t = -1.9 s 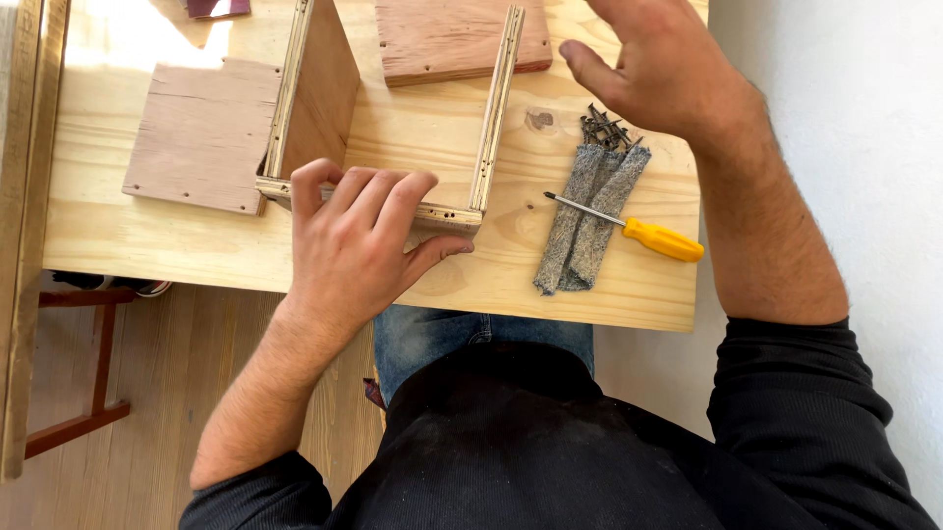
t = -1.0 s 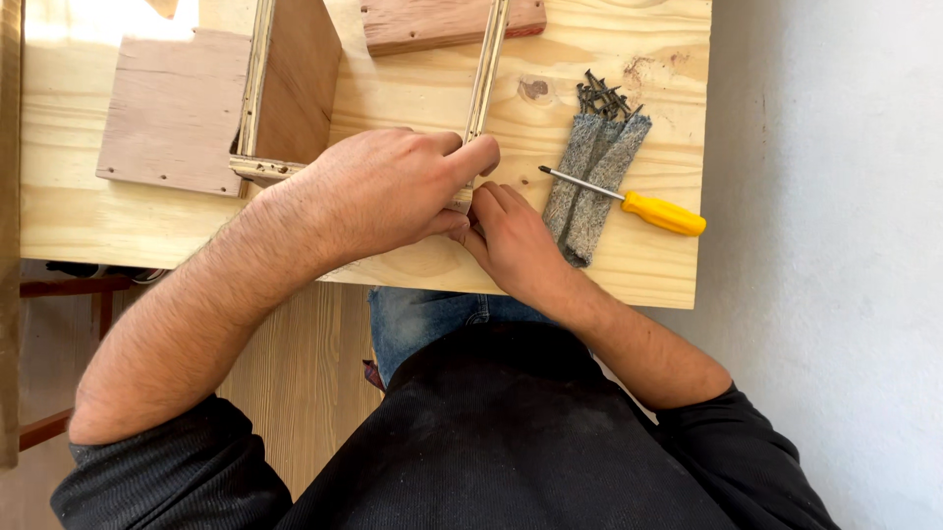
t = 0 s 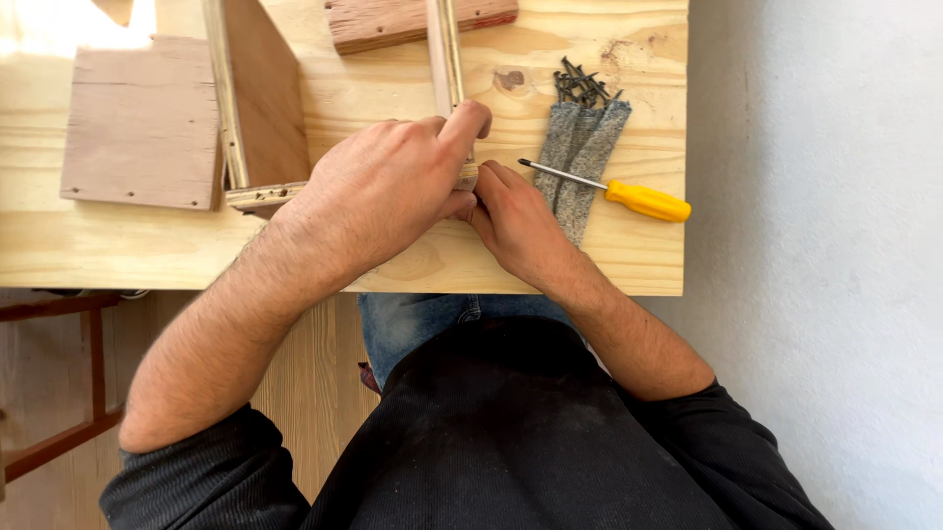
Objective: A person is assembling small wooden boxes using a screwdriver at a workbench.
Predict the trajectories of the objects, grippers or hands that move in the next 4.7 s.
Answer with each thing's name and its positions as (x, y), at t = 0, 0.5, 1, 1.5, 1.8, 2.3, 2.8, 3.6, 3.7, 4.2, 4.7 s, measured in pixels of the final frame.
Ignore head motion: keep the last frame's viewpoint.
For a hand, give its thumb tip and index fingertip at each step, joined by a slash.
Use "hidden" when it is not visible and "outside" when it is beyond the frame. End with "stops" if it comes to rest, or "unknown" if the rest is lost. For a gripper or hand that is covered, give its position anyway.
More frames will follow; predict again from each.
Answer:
U-shaped plywood box assembly: (346, 121) (345, 105) (344, 106) (346, 115) (346, 118) (347, 114) (382, 108) stops
black screw: hidden hidden (585, 81) (604, 148) (580, 184) (572, 168) (529, 151) stops
left hand: (468, 209)/(458, 149) (473, 193)/(466, 133) (475, 197)/(460, 142) (473, 198)/(458, 141) (474, 199)/(458, 144) (480, 196)/(466, 138) (518, 168)/(514, 109) (515, 168)/(508, 111) (517, 170)/(509, 110) stops
right hand: (456, 202)/(484, 208) (486, 192)/(503, 182) (590, 79)/(589, 77) (594, 169)/(631, 175) (574, 197)/(607, 201) (572, 175)/(576, 156) (535, 155)/(539, 148) (520, 158)/(526, 153) stops

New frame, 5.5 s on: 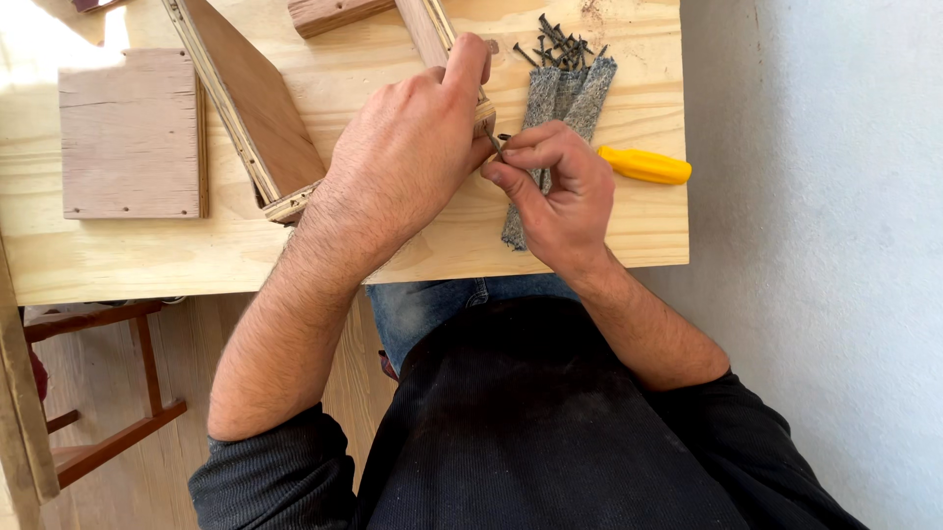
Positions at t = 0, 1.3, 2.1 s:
right hand: (489, 169)/(516, 171) (504, 128)/(493, 177) (502, 131)/(499, 185)

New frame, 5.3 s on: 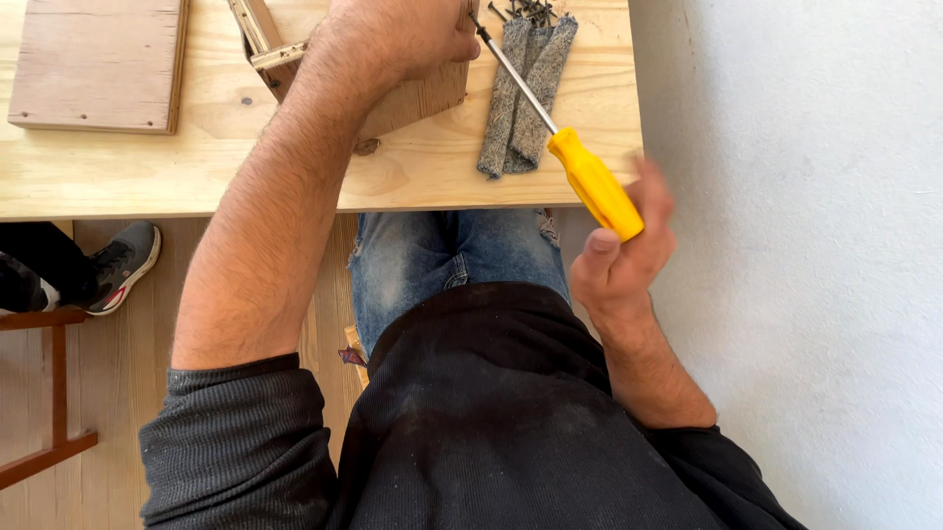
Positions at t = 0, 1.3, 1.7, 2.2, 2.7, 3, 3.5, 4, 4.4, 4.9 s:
yellow-handled screwdriver: (561, 140) (551, 146) (540, 149) (545, 144) (541, 143) (543, 140) stops
right hand: (600, 239)/(605, 188) (585, 229)/(655, 159) (553, 236)/(594, 216) (568, 221)/(594, 203) (565, 232)/(585, 171) (570, 232)/(583, 177) (566, 230)/(629, 189) (570, 219)/(592, 204) (567, 222)/(618, 180) (564, 231)/(597, 183)

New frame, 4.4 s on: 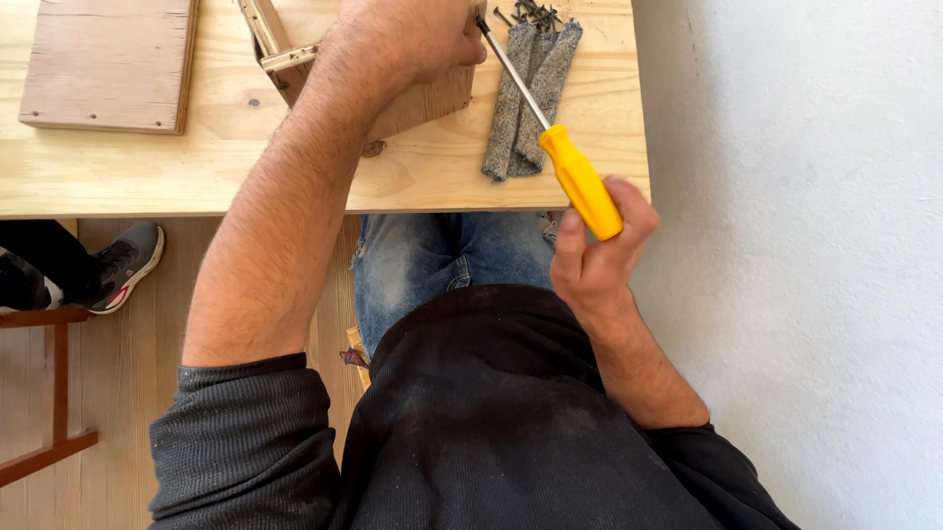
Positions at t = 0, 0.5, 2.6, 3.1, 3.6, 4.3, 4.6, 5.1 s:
U-shaped plywood box assembly: (368, 57) (367, 58) hidden (365, 48) (364, 49) (353, 2) outside outside
yellow-handled screwdriver: (553, 137) (549, 137) (548, 135) (544, 132) (555, 124) (565, 124) (570, 119) (546, 127)
black screw: (480, 22) (478, 22) (475, 23) (479, 16) (479, 17) (484, 12) (485, 10) outside
right hand: (573, 224)/(624, 182) (570, 232)/(603, 185) (574, 209)/(598, 197) (563, 205)/(602, 181) (568, 188)/(629, 154) (595, 199)/(619, 166) (609, 186)/(623, 157) (544, 201)/(572, 178)

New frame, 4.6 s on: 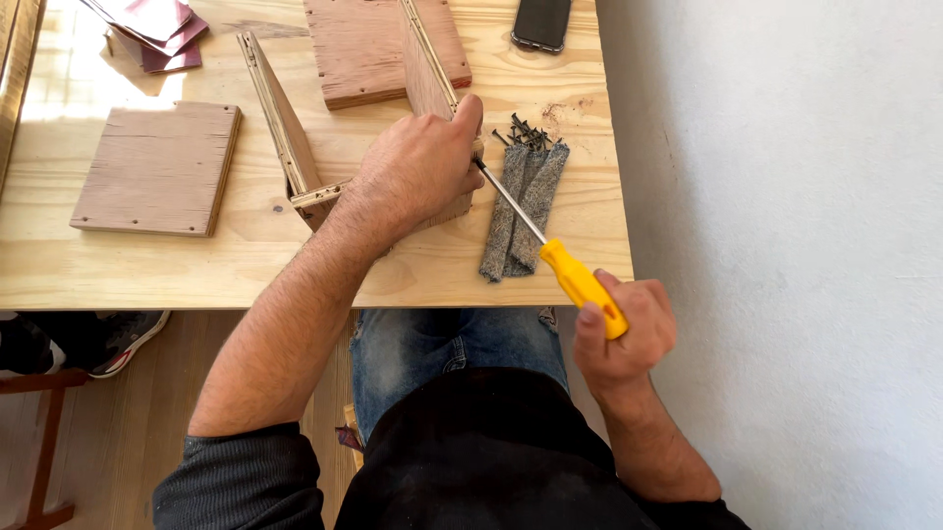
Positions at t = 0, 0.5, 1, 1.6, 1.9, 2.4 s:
yellow-handled screwdriver: (551, 249) (529, 259) (537, 258) (531, 259) (524, 263) (521, 258)
left hand: (472, 179)/(457, 135) (469, 171)/(464, 134) (470, 156)/(467, 138) (456, 149)/(465, 138) (473, 185)/(462, 128) (438, 136)/(488, 106)
right hand: (587, 311)/(600, 281) (528, 322)/(552, 307) (543, 311)/(559, 267) (534, 304)/(547, 259) (532, 310)/(539, 254) (525, 300)/(532, 252)

